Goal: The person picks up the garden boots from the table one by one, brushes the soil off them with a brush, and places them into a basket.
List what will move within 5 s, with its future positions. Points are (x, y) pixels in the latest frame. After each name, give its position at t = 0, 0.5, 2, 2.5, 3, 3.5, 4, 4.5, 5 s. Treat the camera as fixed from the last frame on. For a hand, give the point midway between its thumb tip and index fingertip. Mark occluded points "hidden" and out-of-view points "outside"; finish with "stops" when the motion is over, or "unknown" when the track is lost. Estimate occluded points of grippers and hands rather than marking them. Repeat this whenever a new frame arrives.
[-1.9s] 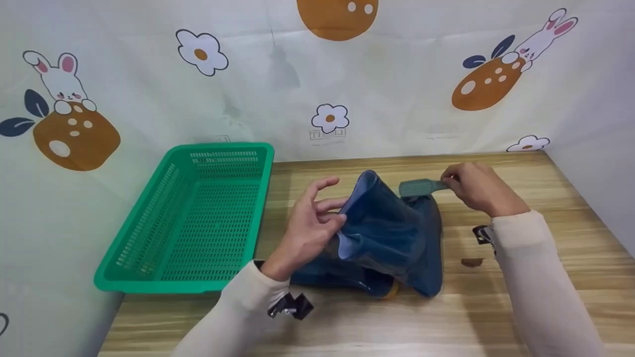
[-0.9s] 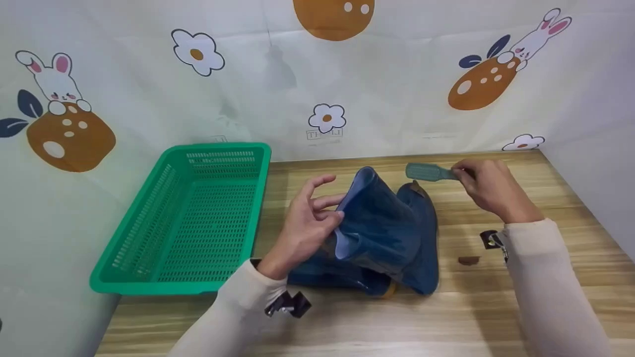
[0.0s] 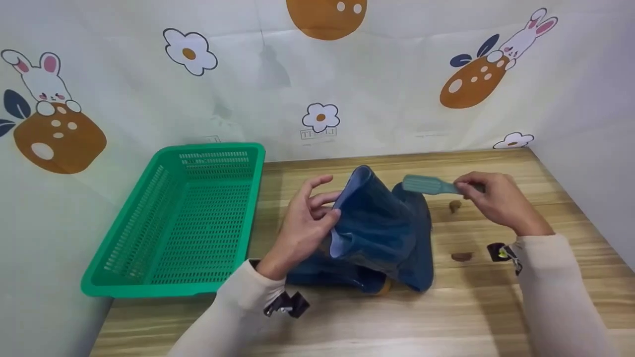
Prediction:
blue rubber boot: (387, 232) (389, 231) (412, 219) (422, 201) (420, 171) (419, 158) (430, 157) (439, 172) (439, 201)
teal cleaning brush: (437, 185) (446, 188) (492, 198) (496, 193) (516, 184) (527, 182) (546, 185) stops
left hand: (333, 196) (339, 199) (404, 179) (419, 146) (422, 110) (415, 92) (419, 77) (427, 90) (443, 110)
right hand: (452, 190) (460, 192) (507, 204) (515, 200) (534, 194) (546, 194) (578, 196) (581, 200) (578, 201)

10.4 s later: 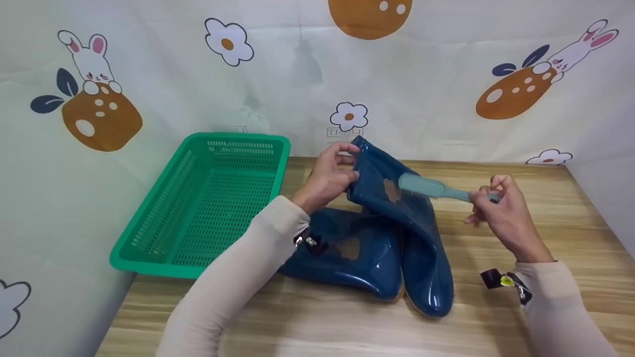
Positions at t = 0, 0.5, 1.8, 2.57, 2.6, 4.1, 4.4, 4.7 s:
teal cleaning brush: (444, 191) (420, 191) (436, 213) (430, 212) (429, 212) (414, 208) (414, 196) (418, 207)
flat brown soil piece: (392, 191) (387, 193) (381, 199) (376, 203) (376, 203) (373, 199) stops
left hand: (354, 165) (353, 165) (337, 181) (331, 189) stops
right hand: (473, 193) (451, 199) (462, 211) (454, 210) (453, 212) (442, 206) (442, 198) (446, 201)

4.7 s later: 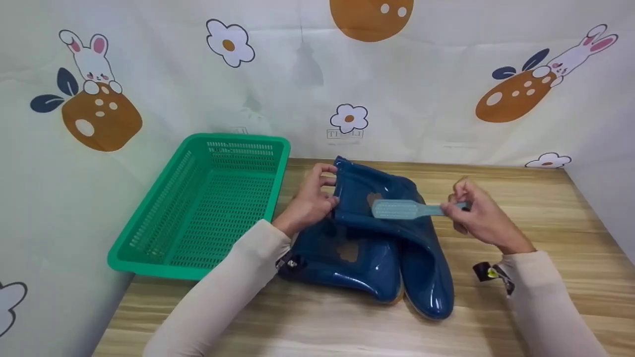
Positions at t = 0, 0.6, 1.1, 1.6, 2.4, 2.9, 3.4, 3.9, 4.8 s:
teal cleaning brush: (418, 209) (410, 209) (413, 209) (415, 200) (432, 196) (417, 199) (419, 195) (423, 197) (456, 189)
flat brown soil piece: (373, 200) (374, 197) (376, 197) (378, 198) (381, 201) (386, 204) (391, 208) (387, 198) (420, 198)
right hand: (446, 204) (441, 206) (444, 205) (446, 203) (458, 197) (442, 193) (448, 188) (448, 196) (487, 191)

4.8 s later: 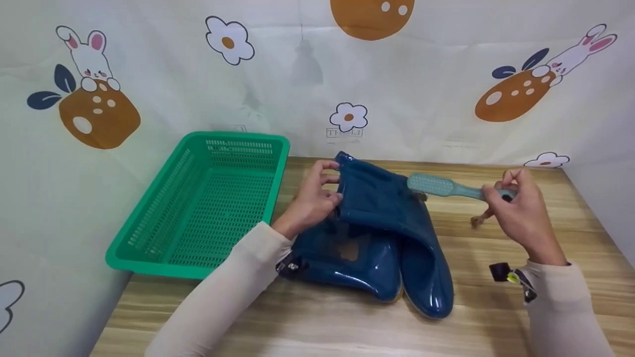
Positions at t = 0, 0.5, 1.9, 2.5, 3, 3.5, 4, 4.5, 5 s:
blue rubber boot: (408, 219) (407, 219) (423, 223) (449, 202) (432, 176) (419, 161) (418, 159) (416, 156) (402, 164)
teal cleaning brush: (455, 188) (459, 206) (495, 213) (519, 220) (519, 248) (478, 271) (464, 268) (486, 247) (471, 250)
flat brown soil piece: (420, 196) hidden (445, 206) stops
left hand: (335, 184) (337, 182) (411, 164) (445, 125) (434, 86) (413, 67) (410, 64) (400, 59) (377, 68)
right hand: (486, 190) (484, 203) (533, 220) (557, 228) (559, 252) (511, 269) (487, 267) (512, 254) (506, 254)

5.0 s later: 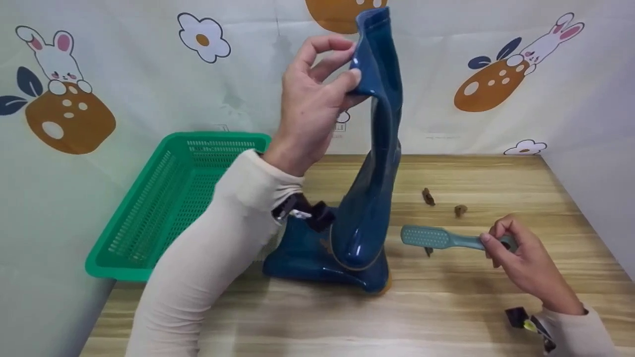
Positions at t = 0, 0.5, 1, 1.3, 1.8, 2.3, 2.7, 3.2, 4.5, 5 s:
blue rubber boot: (379, 157) (323, 159) (273, 139) (234, 140) (204, 135) (187, 147) (169, 161) (166, 172) (148, 175) (148, 175)
teal cleaning brush: (453, 239) (455, 237) (453, 236) (457, 232) (467, 223) (469, 224) (469, 225) (472, 220) (457, 220) (445, 217)
left hand: (350, 62) (279, 53) (181, 27) (132, 29) (90, 37) (94, 77) (93, 103) (93, 124) (238, 185) (272, 224)
right hand: (487, 241) (487, 236) (483, 231) (486, 228) (499, 222) (501, 223) (499, 223) (501, 219) (486, 216) (472, 214)

